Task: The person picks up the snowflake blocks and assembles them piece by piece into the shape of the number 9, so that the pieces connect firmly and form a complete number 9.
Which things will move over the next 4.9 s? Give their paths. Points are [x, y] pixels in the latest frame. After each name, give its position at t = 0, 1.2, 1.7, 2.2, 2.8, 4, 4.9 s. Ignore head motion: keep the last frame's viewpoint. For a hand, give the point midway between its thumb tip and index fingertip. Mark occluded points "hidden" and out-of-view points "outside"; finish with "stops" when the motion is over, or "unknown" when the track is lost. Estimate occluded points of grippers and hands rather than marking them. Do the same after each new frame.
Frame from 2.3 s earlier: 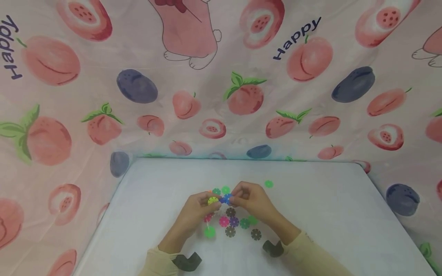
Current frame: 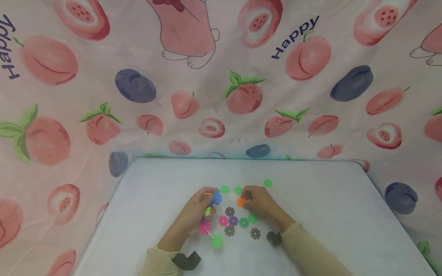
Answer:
blue snowflake block: [217, 199] [221, 202] [220, 202] [220, 203] [220, 203] [217, 203] [214, 207]
orange snowflake block: [241, 202] [230, 202] [229, 201] [229, 203] [229, 203] [225, 202] [225, 201]
light green snowflake block: [252, 219] [252, 219] [252, 219] [252, 219] [252, 219] [252, 219] [248, 207]
right hand: [243, 202] [233, 201] [232, 202] [232, 205] [232, 206] [246, 204] [250, 204]

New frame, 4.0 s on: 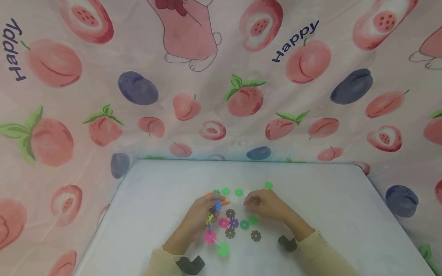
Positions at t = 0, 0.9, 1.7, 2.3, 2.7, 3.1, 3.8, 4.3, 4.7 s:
light green snowflake block: [253, 221] [249, 209] [236, 203] [234, 203] [233, 203] [233, 206] [232, 200] [228, 197] [225, 197]
left hand: [222, 200] [225, 199] [228, 202] [229, 202] [229, 203] [229, 205] [227, 197] [223, 192] [222, 193]
right hand: [247, 206] [251, 206] [239, 200] [236, 202] [236, 203] [235, 205] [239, 195] [257, 192] [260, 195]

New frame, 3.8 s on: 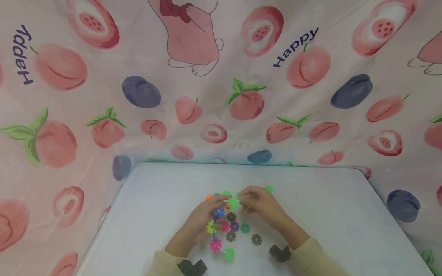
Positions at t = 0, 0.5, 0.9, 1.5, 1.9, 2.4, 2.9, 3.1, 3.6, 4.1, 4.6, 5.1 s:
yellow snowflake block: hidden [258, 201] [259, 199] [247, 203] [238, 203] [237, 201] [236, 201] [237, 202] [236, 205] stops
right hand: [240, 198] [258, 196] [260, 198] [248, 201] [241, 202] [241, 202] [239, 204] [240, 205] [238, 208] stops

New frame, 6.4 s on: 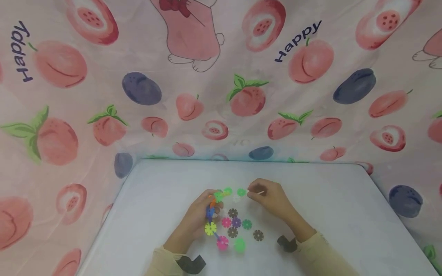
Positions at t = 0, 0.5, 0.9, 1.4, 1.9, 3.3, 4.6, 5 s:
multicolored snowflake block chain: [211, 228] [219, 233] [217, 232] [216, 231] [216, 232] [218, 233] [215, 237] [218, 236]
blue snowflake block: [210, 212] [215, 219] [213, 218] [211, 218] [210, 219] [213, 220] stops
orange snowflake block: [213, 205] [217, 208] [215, 207] [211, 208] [210, 209] [214, 210] stops
light green snowflake block: [219, 196] [220, 200] [220, 200] [216, 201] [215, 202] [220, 205] [224, 208] [225, 208]
yellow snowflake block: [225, 194] [225, 196] [225, 196] [220, 196] [219, 196] [225, 198] [229, 203] [229, 202]
light green snowflake block: [271, 186] [271, 186] [271, 185] [273, 187] [275, 188] [257, 197] [237, 200] [236, 200]
left hand: [220, 195] [219, 201] [223, 197] [219, 195] [218, 194] [225, 196] [230, 201] [231, 198]
right hand: [249, 192] [263, 187] [268, 181] [271, 186] [273, 187] [259, 195] [240, 200] [241, 201]

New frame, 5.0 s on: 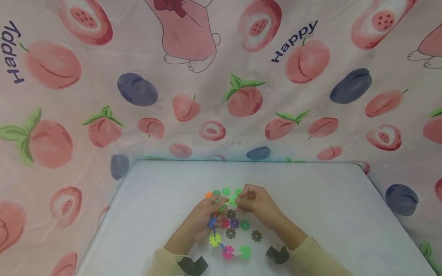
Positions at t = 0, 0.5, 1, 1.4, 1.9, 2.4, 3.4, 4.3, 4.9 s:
multicolored snowflake block chain: [215, 238] [215, 233] [224, 225] [227, 228] [224, 232] [221, 235] [220, 241] stops
blue snowflake block: [212, 222] [211, 221] [217, 219] [220, 223] [218, 227] [215, 229] [217, 236] stops
orange snowflake block: [213, 214] [212, 211] [214, 209] [216, 213] [215, 218] [214, 220] [216, 226] stops
light green snowflake block: [223, 209] [218, 206] [215, 201] [216, 206] [215, 209] [217, 211] [215, 218] [215, 218] [216, 221]
yellow snowflake block: [227, 203] [222, 199] [217, 195] [219, 198] [218, 202] [220, 205] [220, 210] stops
light green snowflake block: [233, 201] [229, 197] [223, 188] [223, 191] [221, 195] [224, 200] [224, 205] [226, 206] [227, 209]
teal snowflake block: [245, 225] [245, 225] [245, 224] [244, 223] [245, 220] [241, 209] [233, 204] stops
left hand: [229, 199] [224, 197] [220, 189] [220, 189] [222, 191] [223, 196] [221, 205] [223, 206] [225, 208]
right hand: [238, 201] [237, 199] [244, 218] [248, 220] [248, 217] [244, 208] [238, 206] stops

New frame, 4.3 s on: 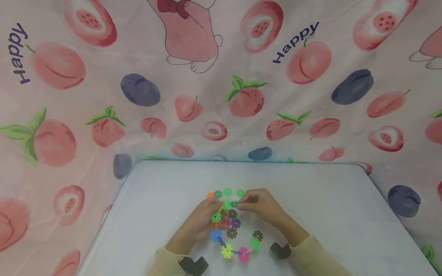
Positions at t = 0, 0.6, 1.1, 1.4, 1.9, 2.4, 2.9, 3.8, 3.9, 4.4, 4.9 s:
multicolored snowflake block chain: [220, 241] [220, 243] [220, 244] [225, 244] [224, 235] [225, 230] [223, 228] [222, 239] [222, 240] stops
blue snowflake block: [215, 236] [216, 238] [215, 239] [221, 242] [220, 234] [221, 229] [220, 228] [218, 236] stops
yellow snowflake block: [221, 210] [222, 212] [221, 212] [220, 214] [213, 210] [212, 206] [211, 204] [215, 211] stops
light green snowflake block: [227, 205] [229, 208] [228, 208] [224, 207] [216, 203] [215, 199] [214, 197] [220, 204] [220, 205] [221, 207] [222, 208]
teal snowflake block: [235, 204] [235, 206] [234, 205] [230, 203] [220, 196] [219, 192] [217, 191] [225, 197] [226, 198] [228, 201] [229, 202]
brown snowflake block: [258, 235] [258, 235] [258, 235] [258, 235] [258, 235] hidden hidden [241, 196] [239, 196] [236, 199] [236, 202]
left hand: [224, 205] [226, 208] [228, 206] [228, 203] [219, 195] [218, 191] [217, 189] [226, 196] [226, 197] [228, 199] [230, 200]
right hand: [239, 207] [239, 209] [238, 209] [243, 207] [258, 231] [257, 223] [255, 221] [244, 195] [242, 196] [238, 198] [240, 202]

